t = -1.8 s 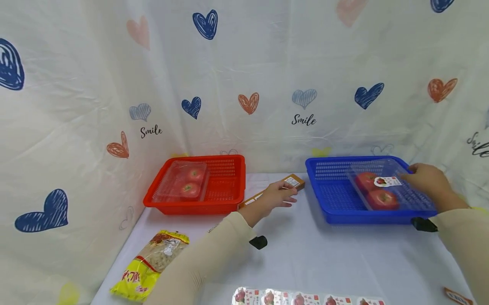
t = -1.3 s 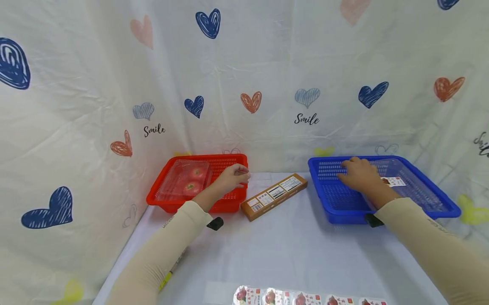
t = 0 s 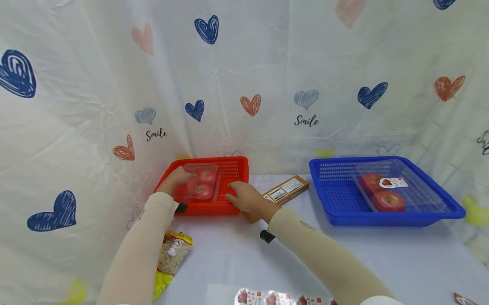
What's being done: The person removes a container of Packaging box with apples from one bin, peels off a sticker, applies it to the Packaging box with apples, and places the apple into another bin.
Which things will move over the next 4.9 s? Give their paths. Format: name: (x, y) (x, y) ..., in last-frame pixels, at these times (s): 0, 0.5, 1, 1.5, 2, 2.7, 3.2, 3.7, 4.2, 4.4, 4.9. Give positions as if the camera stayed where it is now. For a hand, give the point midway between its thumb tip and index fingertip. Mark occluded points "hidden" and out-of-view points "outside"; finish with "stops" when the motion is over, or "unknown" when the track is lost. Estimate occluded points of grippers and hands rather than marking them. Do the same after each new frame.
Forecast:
clear plastic box of two apples: (199, 182) (203, 181) (202, 181) (201, 178) (203, 176) (214, 176) (218, 182) (225, 189) (239, 194) (243, 198) (252, 207)
right hand: (234, 192) (224, 191) (223, 190) (223, 185) (225, 182) (245, 174) (256, 179) (267, 180) (280, 183) (285, 185) (298, 189)

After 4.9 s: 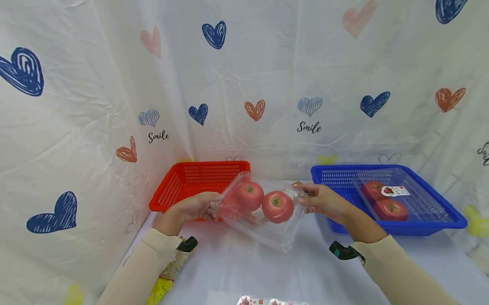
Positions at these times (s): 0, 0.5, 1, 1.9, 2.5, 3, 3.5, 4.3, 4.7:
clear plastic box of two apples: (260, 211) (271, 219) (279, 230) (284, 243) stops
left hand: (230, 203) (239, 220) (240, 236) (246, 256) (251, 258) (253, 259) (252, 259) (245, 265) (237, 301)
right hand: (302, 194) (313, 199) (321, 205) (319, 222) (319, 225) (319, 223) (318, 223) (319, 227) (315, 231)

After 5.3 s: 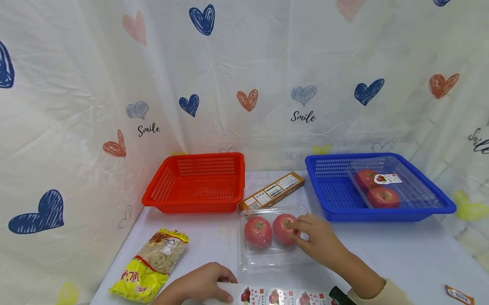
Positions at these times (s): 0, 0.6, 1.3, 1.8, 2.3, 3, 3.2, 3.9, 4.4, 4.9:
strip of fruit stickers: (284, 297) (284, 294) (289, 292) (288, 292) (286, 292) (281, 287) (281, 286) (283, 297) (284, 299) (293, 297)
fruit label sticker: (252, 296) (262, 292) (269, 287) (269, 286) (270, 284) (274, 270) (276, 265) (279, 251) (280, 242) (278, 231)
left hand: (240, 296) (255, 286) (266, 270) (266, 267) (263, 269) (255, 273) (254, 276) (249, 290) (243, 294) (245, 262)
right hand: (295, 235) (272, 271) (268, 282) (268, 281) (271, 281) (279, 272) (281, 269) (287, 251) (287, 236) (284, 223)

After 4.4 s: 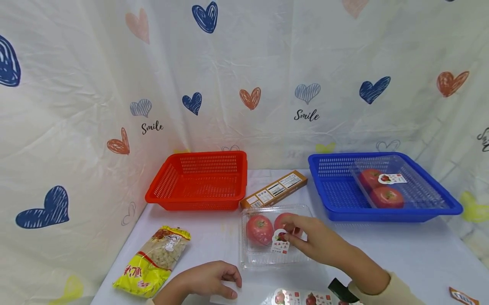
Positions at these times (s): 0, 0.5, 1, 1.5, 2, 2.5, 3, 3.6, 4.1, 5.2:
fruit label sticker: (280, 241) (279, 230) (278, 230) stops
left hand: (244, 292) (246, 260) (251, 242) stops
right hand: (288, 235) (285, 222) (281, 217) (280, 220) (280, 222) (279, 223) (279, 222) (277, 225) (279, 231) (296, 237)

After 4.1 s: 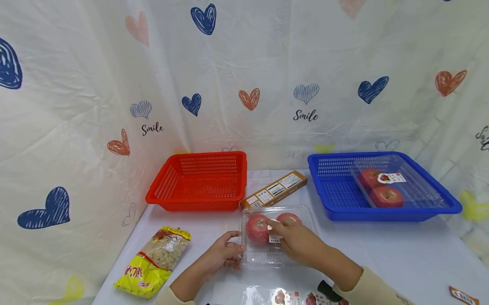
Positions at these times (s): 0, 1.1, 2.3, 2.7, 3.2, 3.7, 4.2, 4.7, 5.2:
clear plastic box of two apples: (277, 236) (277, 236) (277, 236) (277, 236) (277, 236) (281, 237) (282, 245) (287, 244) (291, 245)
left hand: (250, 240) (249, 241) (250, 241) (249, 241) (249, 246) (248, 254) (247, 243) (251, 224) (264, 235)
right hand: (279, 230) (295, 236) (289, 229) (297, 236) (296, 219) (296, 213) (305, 224) (316, 231) (319, 243)

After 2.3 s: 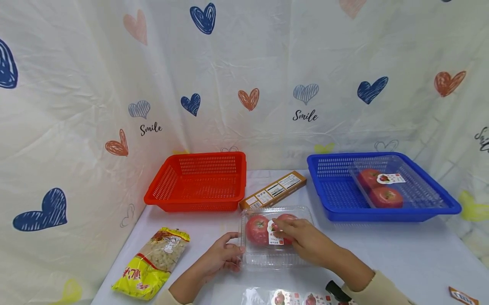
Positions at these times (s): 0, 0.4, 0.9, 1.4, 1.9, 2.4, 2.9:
clear plastic box of two apples: (277, 237) (277, 237) (277, 237) (281, 238) (282, 246) (287, 245) (291, 246)
left hand: (249, 242) (249, 242) (249, 247) (248, 255) (247, 244) (251, 225) (264, 236)
right hand: (289, 230) (298, 237) (296, 220) (296, 214) (305, 224) (316, 232) (319, 244)

